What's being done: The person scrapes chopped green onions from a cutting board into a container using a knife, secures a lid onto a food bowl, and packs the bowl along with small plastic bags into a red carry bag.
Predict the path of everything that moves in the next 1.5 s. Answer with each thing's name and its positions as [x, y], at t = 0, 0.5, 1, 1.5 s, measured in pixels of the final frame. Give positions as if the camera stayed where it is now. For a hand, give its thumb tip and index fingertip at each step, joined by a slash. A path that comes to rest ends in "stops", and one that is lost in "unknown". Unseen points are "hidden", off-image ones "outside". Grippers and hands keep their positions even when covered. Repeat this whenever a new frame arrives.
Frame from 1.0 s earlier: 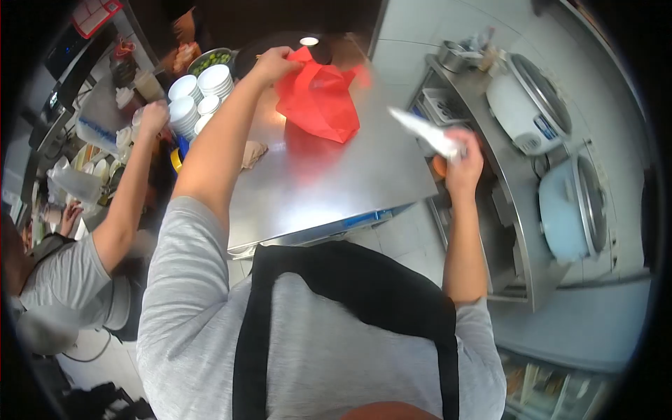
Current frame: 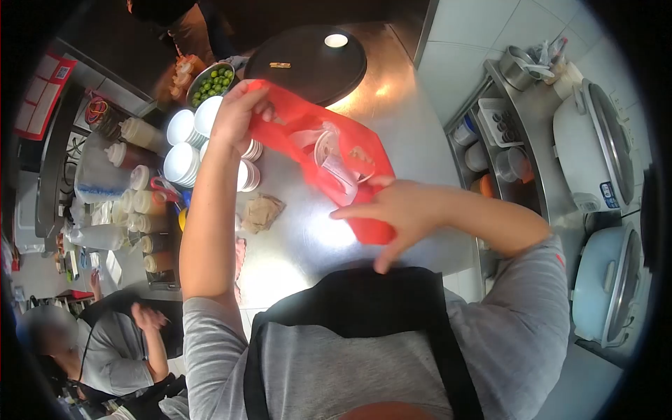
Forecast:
red carry bag: [323, 157] [367, 135] [391, 19] [380, 42]
left hand: [265, 88]/[268, 86] [344, 119]/[337, 86] [319, 176]/[307, 157] [329, 197]/[319, 176]
right hand: [382, 259]/[344, 218] [355, 97]/[330, 55] outside [409, 60]/[397, 28]

